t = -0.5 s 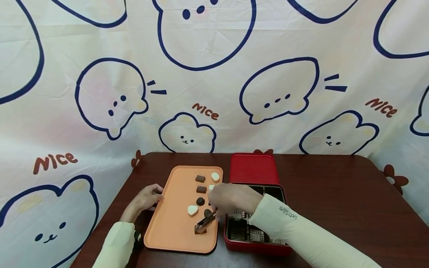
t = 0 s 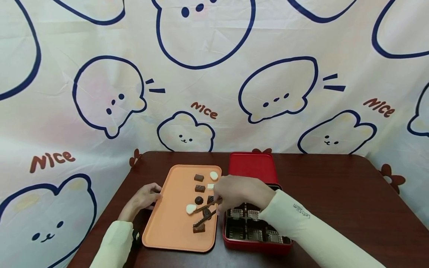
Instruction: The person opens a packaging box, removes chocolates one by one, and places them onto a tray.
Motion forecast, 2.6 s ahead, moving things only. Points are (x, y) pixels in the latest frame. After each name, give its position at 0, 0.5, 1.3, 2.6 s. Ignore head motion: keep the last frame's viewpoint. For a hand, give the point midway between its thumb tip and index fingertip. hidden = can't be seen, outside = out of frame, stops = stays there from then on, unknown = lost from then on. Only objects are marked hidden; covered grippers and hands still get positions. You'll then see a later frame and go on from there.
brown tongs: (208, 211) (230, 168) (296, 156) (309, 190)
right hand: (218, 212) (233, 177) (295, 166) (304, 196)

